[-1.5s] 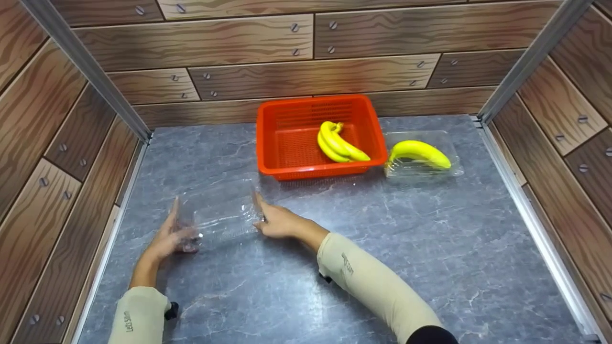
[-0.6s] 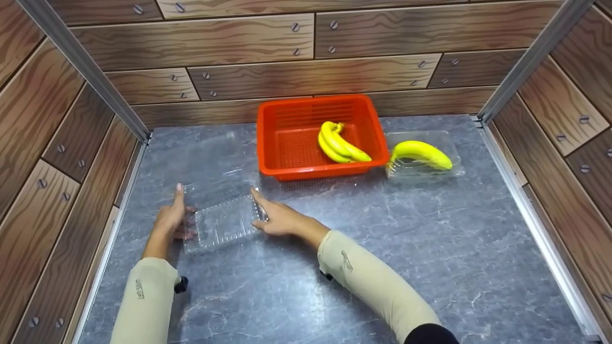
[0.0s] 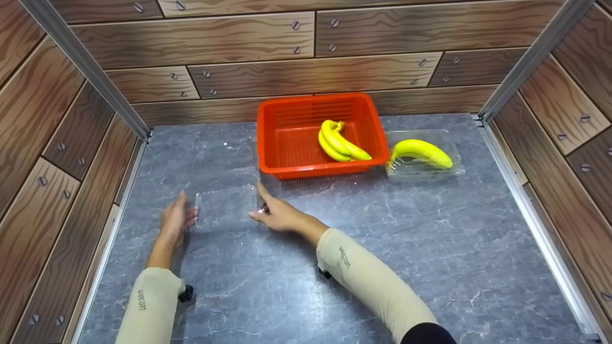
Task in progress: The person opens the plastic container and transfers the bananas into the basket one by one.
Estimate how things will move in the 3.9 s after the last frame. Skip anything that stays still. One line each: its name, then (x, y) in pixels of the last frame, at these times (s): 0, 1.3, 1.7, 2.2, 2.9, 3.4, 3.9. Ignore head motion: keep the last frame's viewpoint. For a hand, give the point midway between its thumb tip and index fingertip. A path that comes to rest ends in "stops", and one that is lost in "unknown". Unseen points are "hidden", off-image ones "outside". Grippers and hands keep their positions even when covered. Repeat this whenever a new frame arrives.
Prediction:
clear plastic clamshell container: (223, 203) (225, 180) (224, 171) stops
left hand: (198, 200) (188, 188) (192, 196) (261, 218) (321, 220) (357, 212) (362, 196)
right hand: (265, 201) (268, 186) (277, 212) (360, 212) (436, 186) (457, 163) (454, 153)

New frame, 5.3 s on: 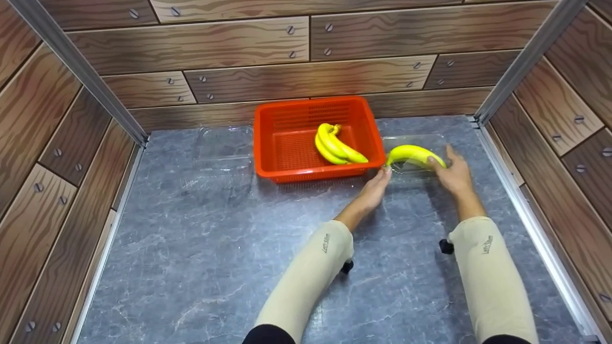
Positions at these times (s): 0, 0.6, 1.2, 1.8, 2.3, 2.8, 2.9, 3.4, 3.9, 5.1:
clear plastic clamshell container: (418, 162) (417, 170) (416, 187) (394, 204) (361, 209) (352, 207) stops
yellow banana bunch: (416, 155) (415, 164) (416, 179) (396, 196) (364, 202) (357, 202) stops
left hand: (393, 172) (394, 183) (393, 201) (364, 221) (336, 226) (364, 212) (371, 215) (375, 212) unknown
right hand: (445, 157) (447, 167) (448, 184) (428, 199) (397, 204) (386, 204) (385, 204) (388, 207) stops

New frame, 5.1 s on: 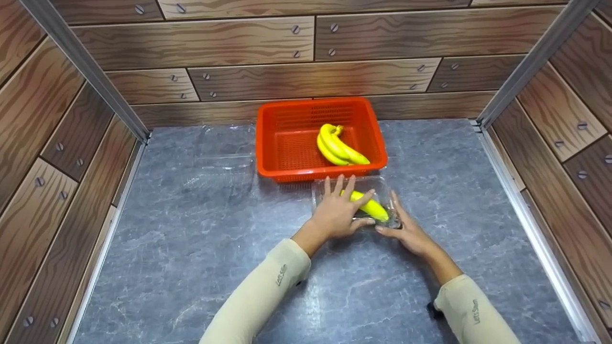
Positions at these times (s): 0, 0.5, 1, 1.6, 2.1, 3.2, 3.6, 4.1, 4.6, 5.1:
clear plastic clamshell container: (356, 205) (356, 206) (357, 206) (357, 206) (356, 206) (357, 210) (358, 215) (362, 221) (364, 225) (364, 226)
left hand: (382, 210) (382, 207) (380, 209) (364, 208) (360, 208) (360, 199) (360, 197) (354, 163) (340, 152) (349, 165)
right hand: (392, 212) (392, 212) (391, 210) (390, 211) (390, 211) (391, 214) (392, 215) (397, 222) (399, 226) (399, 226)

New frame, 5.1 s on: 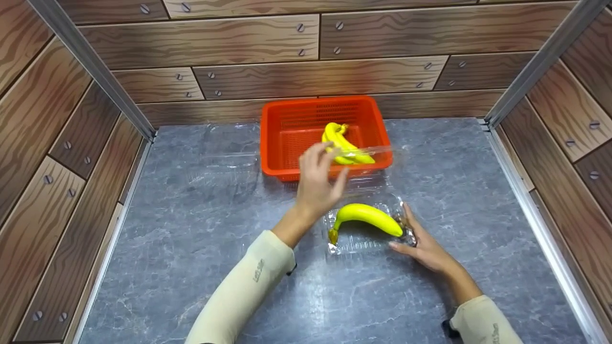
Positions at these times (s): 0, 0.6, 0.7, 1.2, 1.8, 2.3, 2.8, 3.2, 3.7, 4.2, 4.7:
yellow banana bunch: (366, 214) (365, 215) (366, 215) (365, 214) (366, 207) (349, 201) (317, 193) (296, 179) (280, 150) (285, 129) (298, 134)
left hand: (353, 165) (373, 216) (371, 216) (365, 215) (366, 208) (351, 204) (320, 196) (297, 181) (284, 161) (289, 146) (301, 147)

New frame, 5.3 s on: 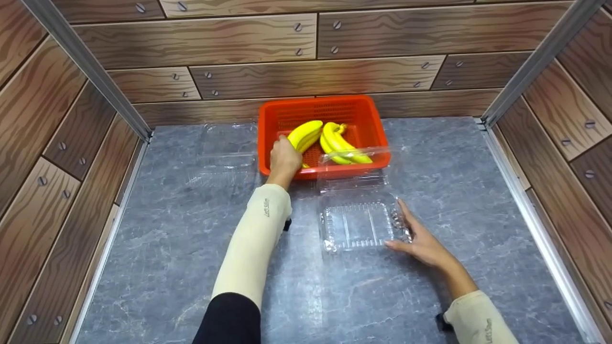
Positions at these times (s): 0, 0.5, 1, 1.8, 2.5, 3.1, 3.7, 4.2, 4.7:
clear plastic clamshell container: (363, 224) (363, 223) (363, 223) (366, 223) (401, 221) (427, 215) (432, 212) (430, 209) (428, 203)
left hand: (300, 153) (306, 155) (312, 158) (341, 209) (375, 207) (405, 200) (408, 198) (402, 195) (403, 205)

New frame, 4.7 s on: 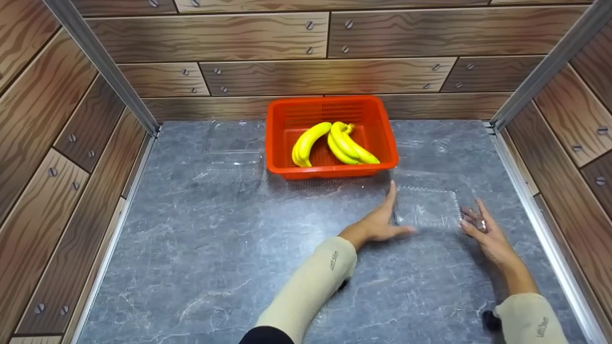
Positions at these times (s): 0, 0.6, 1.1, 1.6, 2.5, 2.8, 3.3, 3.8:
clear plastic clamshell container: (435, 205) (427, 186) (426, 178) stops
left hand: (410, 207) (397, 191) (404, 193) stops
right hand: (474, 213) (458, 195) (462, 187) (458, 187) (460, 186) (461, 187) (463, 186) (468, 187)

